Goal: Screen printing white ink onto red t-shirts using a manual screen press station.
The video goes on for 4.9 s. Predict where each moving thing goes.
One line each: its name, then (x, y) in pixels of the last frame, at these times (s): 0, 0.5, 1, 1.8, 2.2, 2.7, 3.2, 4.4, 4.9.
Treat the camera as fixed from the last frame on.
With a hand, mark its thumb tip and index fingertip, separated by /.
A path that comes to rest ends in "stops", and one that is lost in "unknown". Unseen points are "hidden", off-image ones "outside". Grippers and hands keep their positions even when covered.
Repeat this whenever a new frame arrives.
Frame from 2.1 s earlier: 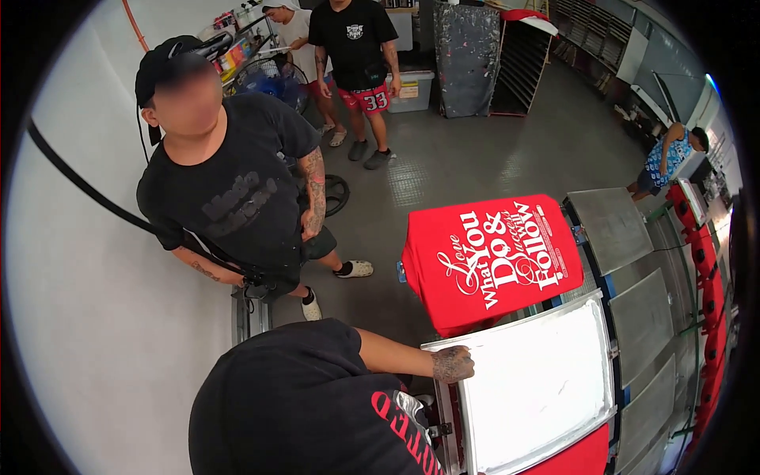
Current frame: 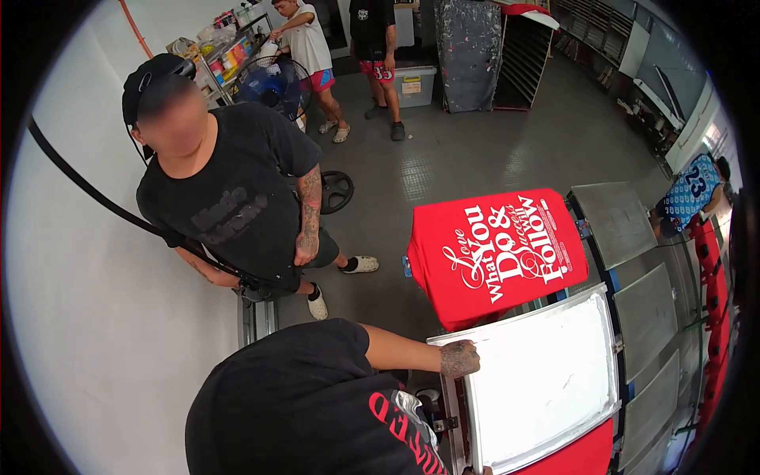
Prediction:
metal-handled squeegee: (473, 418) (476, 418) (474, 419) (477, 415) (457, 414) (451, 416) (570, 373) (521, 398) (597, 367)
left hand: (466, 369)/(465, 364) (465, 358)/(462, 355) (461, 375)/(463, 368) (468, 356)/(472, 351) (448, 359)/(453, 356) (437, 361)/(448, 361) (560, 327)/(568, 322) (507, 342)/(513, 343) (595, 306)/(592, 304)
right hand: (467, 473)/(476, 472) (477, 466)/outside (474, 468)/(483, 469) (479, 474)/(488, 469) (460, 472)/(471, 468) (454, 470)/(463, 469) (571, 426)/(578, 424) (514, 452)/(521, 451) (598, 411)/(605, 410)

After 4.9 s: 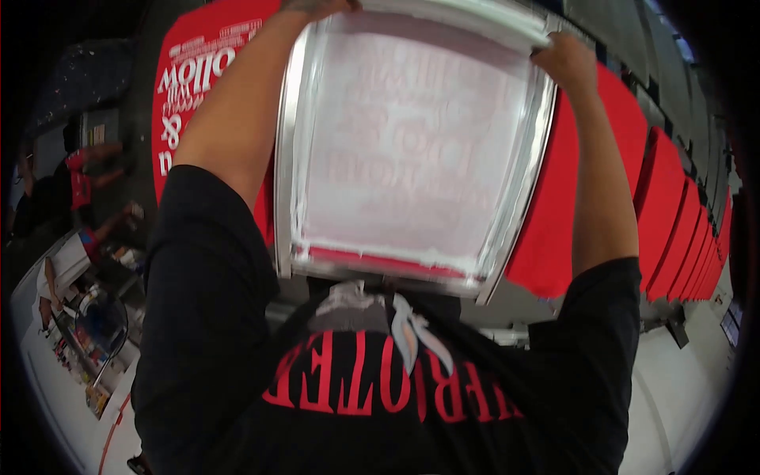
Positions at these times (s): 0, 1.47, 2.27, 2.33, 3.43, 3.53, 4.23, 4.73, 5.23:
metal-handled squeegee: (449, 20) outside outside outside (389, 262) (391, 265) (431, 24) (423, 121) (408, 205)
aluminium screen printing frame: (410, 133) (410, 133) (405, 114) (408, 107) (406, 129) (411, 127) (410, 132) stops
left hand: outside outside (363, 268)/(362, 270) (292, 280)/(291, 276) (397, 287)/(381, 292) (397, 287)/(381, 293) (381, 288)/(367, 288) (342, 166)/(311, 120) (303, 194)/(283, 197)
right hand: (533, 57)/(543, 45) (540, 35)/(543, 28) (515, 16)/(512, 0) (503, 6)/outside (432, 280)/(423, 261) (432, 286)/(424, 266) (475, 37)/(468, 25) (473, 143)/(460, 124) (520, 240)/(520, 227)

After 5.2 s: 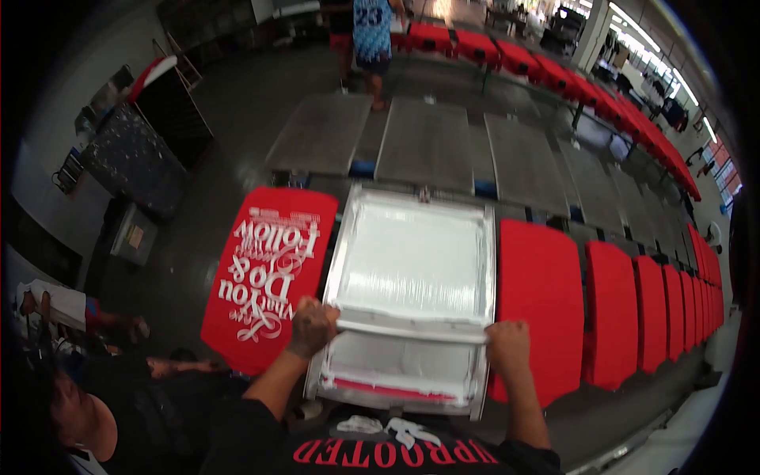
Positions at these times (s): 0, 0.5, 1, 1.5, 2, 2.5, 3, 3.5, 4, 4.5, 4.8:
metal-handled squeegee: (410, 328) (398, 376) (398, 398) (408, 315) (421, 231) (396, 391) (414, 269) (415, 281) (396, 401) (420, 226) (428, 201)
left hand: (344, 320)/(331, 320) (328, 368)/(327, 355) (334, 384)/(334, 380) (343, 302)/(344, 296) (365, 215)/(357, 213) (331, 383)/(331, 376) (355, 259)/(358, 252) (349, 277)/(344, 265) (334, 394)/(333, 386) (371, 218)/(363, 211) (379, 198)/(371, 188)
right hand: (487, 343)/(485, 334) (474, 384)/(472, 373) (471, 404)/(469, 394) (473, 324)/(474, 318) (475, 232)/(482, 220) (467, 401)/(467, 391) (476, 281)/(478, 272) (486, 292)/(491, 281) (463, 404)/(464, 399) (476, 239)/(479, 232) (484, 215)/(486, 205)

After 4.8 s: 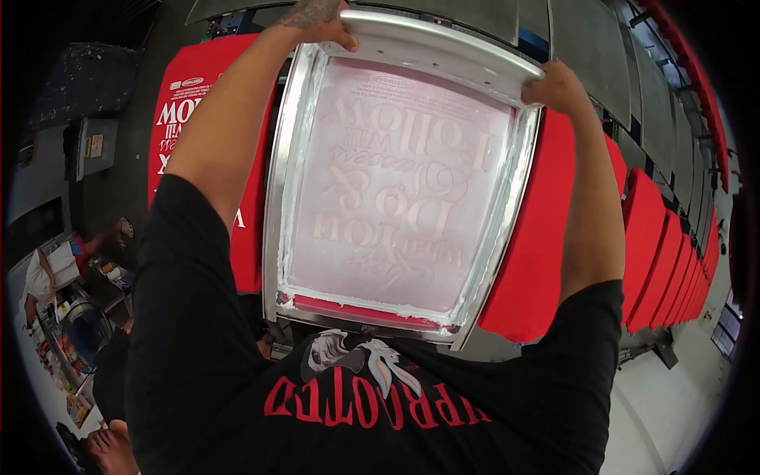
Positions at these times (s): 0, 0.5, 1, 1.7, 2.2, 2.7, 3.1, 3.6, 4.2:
metal-handled squeegee: (442, 50) (413, 73) (412, 44) (367, 320) (493, 234) (511, 229) (527, 244) (509, 240) (494, 206)
aluminium screen printing frame: (400, 178) (400, 178) (399, 178) (401, 161) (385, 176) (395, 186) (440, 196) (417, 193) (424, 200)
left hand: (353, 41)/(341, 24) (365, 221)/(365, 211) (372, 349)/(360, 349) (375, 338)/(362, 338) (254, 267)/(250, 259) (284, 288)/(286, 285) (337, 258)/(334, 257) (320, 266)/(321, 268) (394, 330)/(392, 322)
right hand: (531, 94)/(535, 79) (514, 104)/(511, 81) (459, 63)/(460, 49) (402, 336)/(395, 325) (498, 249)/(496, 241) (515, 248)/(504, 242) (527, 257)/(521, 249) (510, 253)/(504, 248) (501, 229)/(504, 222)

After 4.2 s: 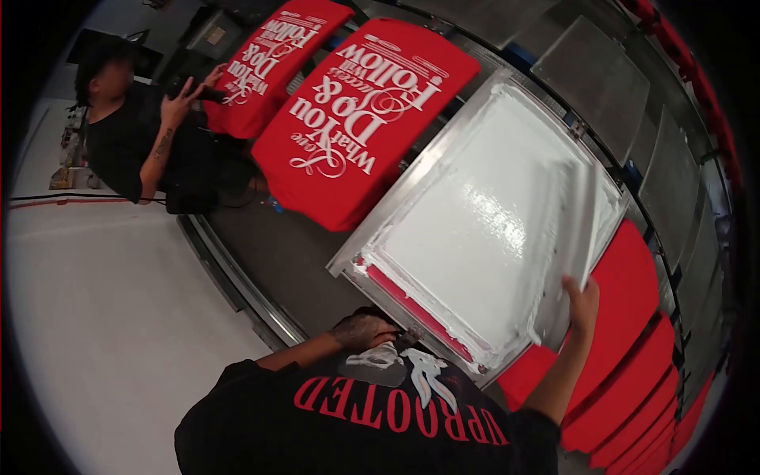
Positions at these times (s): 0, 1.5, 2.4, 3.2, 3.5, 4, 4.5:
metal-handled squeegee: (568, 249) (428, 315) (554, 187) (423, 323) (467, 283) (446, 303) (425, 322)
left hand: (391, 340)/(392, 330) (375, 261)/(381, 256) (499, 133)/(498, 120) (358, 273)/(366, 270) (409, 220)/(412, 217) (517, 121)/(514, 101) (367, 278)/(374, 270)
right hand: (566, 277)/(568, 273) (479, 373)/(491, 359) (592, 246)/(601, 243) (470, 380)/(479, 370) (518, 337)/(522, 332) (611, 233)/(622, 230) (479, 373)/(488, 367)

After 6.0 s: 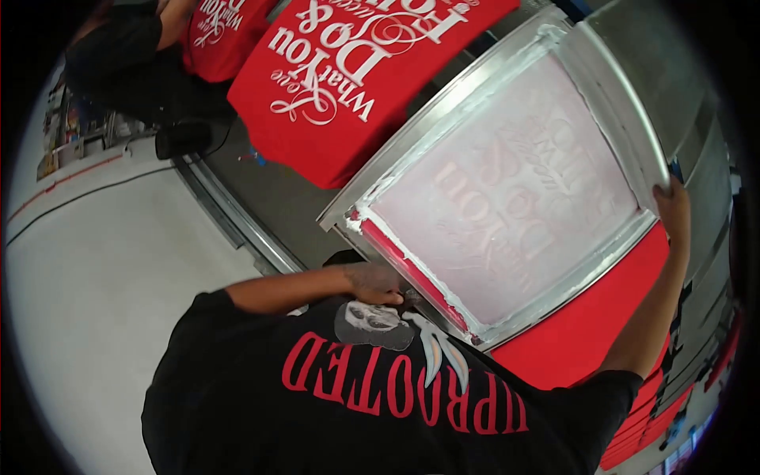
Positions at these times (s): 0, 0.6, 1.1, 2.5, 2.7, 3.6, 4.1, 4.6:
metal-handled squeegee: (617, 113) (578, 151) (421, 277) (445, 278) (415, 289) (415, 290) (414, 290) (491, 225)
aluminium screen printing frame: (505, 202) (486, 204) (504, 188) (493, 183) stops
left hand: (414, 295)/(397, 293) (403, 308)/(388, 302) (407, 297)/(396, 295) (377, 208)/(380, 198) (359, 233)/(360, 218) (566, 68)/(563, 49) (351, 230)/(358, 220) (428, 153)/(432, 148)
right hand: (650, 181)/(654, 166) (588, 196)/(597, 186) (447, 319)/(454, 301) (498, 340)/(510, 331) (469, 342)/(478, 334) (634, 204)/(649, 203) (469, 337)/(480, 330) (539, 285)/(546, 282)

